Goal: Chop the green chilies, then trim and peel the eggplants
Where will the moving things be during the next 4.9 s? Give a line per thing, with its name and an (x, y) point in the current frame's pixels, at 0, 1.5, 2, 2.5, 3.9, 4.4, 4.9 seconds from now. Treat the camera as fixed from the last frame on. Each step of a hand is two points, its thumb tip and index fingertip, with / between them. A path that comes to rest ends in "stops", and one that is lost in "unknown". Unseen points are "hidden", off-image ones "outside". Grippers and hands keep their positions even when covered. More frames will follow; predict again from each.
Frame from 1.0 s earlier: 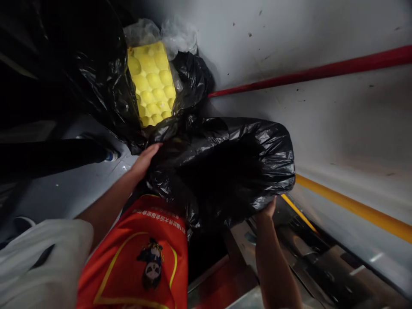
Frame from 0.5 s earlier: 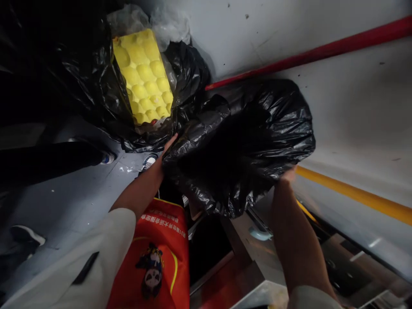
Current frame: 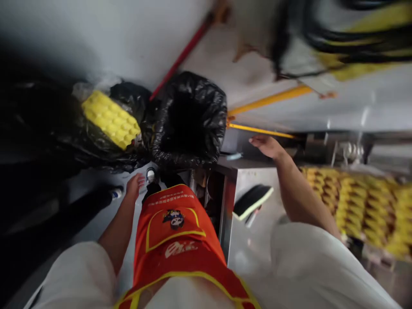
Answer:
eggplant: (252, 201) (211, 165) (199, 165) (188, 164) (178, 156) (183, 162) (187, 167)
pink vegetable peeler: (253, 215) (215, 196) (198, 188) (201, 185) (195, 163) (193, 171) (191, 139)
left hand: (140, 173)/(144, 175) (235, 172)/(217, 161) unknown
right hand: (251, 141)/(252, 144) (245, 229)/(232, 221) (223, 217)/(215, 212) (223, 209)/(216, 204) (215, 174)/(206, 175) (216, 187)/(209, 190) (202, 148)/(198, 153)

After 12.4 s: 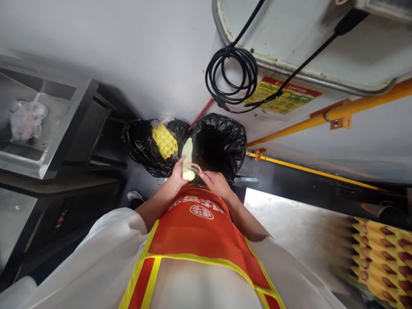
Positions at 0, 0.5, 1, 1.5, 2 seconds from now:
eggplant: (189, 160) (194, 172) (193, 160) (195, 160) (195, 172)
pink vegetable peeler: (197, 169) (210, 148) (204, 169) (203, 172) (212, 148)
left hand: (187, 155)/(195, 159) (190, 169)/(199, 175) (193, 157)/(199, 159) (195, 157)/(200, 159) (193, 169)/(201, 172)
right hand: (201, 173)/(200, 178) (213, 152)/(212, 158) (207, 174)/(205, 179) (207, 177)/(204, 181) (215, 152)/(214, 157)

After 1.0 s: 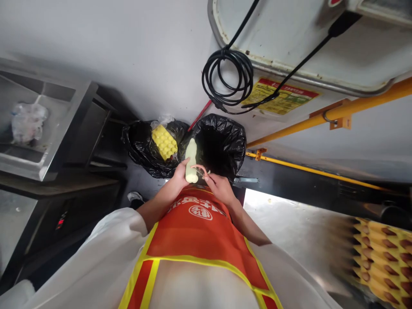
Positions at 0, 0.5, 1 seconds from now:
eggplant: (192, 160) (194, 161) (193, 173)
pink vegetable peeler: (202, 170) (202, 173) (211, 148)
left hand: (191, 158)/(197, 160) (193, 158)/(199, 160) (191, 170)/(200, 173)
right hand: (206, 175)/(204, 180) (205, 178)/(203, 182) (213, 152)/(213, 158)

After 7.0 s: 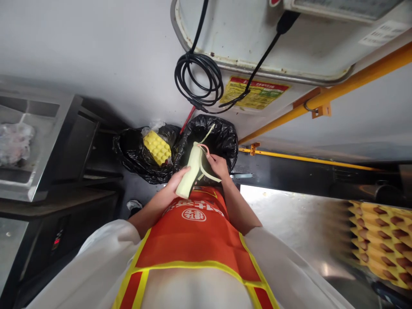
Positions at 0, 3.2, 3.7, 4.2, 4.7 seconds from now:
pink vegetable peeler: (205, 150) (207, 150) (216, 146) (194, 177) (200, 165)
left hand: (190, 168)/(194, 168) (192, 165)/(200, 171) (184, 160)/(196, 166) (186, 153)/(197, 157) (190, 158)/(199, 161)
right hand: (207, 155)/(206, 160) (210, 155)/(208, 158) (217, 151)/(216, 155) (201, 182)/(199, 183) (204, 170)/(201, 171)

